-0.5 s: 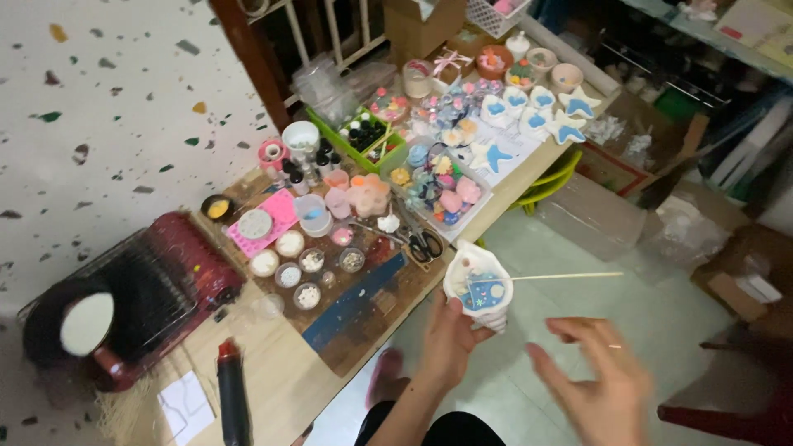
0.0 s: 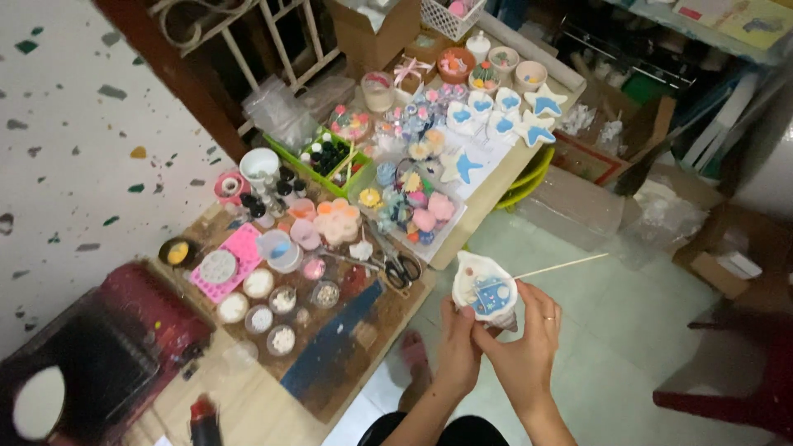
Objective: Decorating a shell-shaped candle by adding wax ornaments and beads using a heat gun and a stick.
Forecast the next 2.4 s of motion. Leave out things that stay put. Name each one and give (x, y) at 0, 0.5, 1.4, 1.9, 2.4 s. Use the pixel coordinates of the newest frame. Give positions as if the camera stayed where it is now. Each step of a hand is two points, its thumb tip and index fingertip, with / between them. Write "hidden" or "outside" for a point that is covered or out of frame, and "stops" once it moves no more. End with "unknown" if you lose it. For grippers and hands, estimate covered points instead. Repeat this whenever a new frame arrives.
white and blue shell candle with beads and wick stick: (486, 292) (501, 207) (508, 129) (505, 117) (505, 117)
left hand: (465, 306)/(469, 290) (477, 239)/(478, 234) (418, 257)/(418, 256) (428, 259)/(424, 257) (425, 261)/(429, 260)
right hand: (476, 319)/(515, 281) (483, 237)/(523, 214) (491, 162)/(510, 150) (515, 151)/(526, 137) (515, 117)/(520, 91)

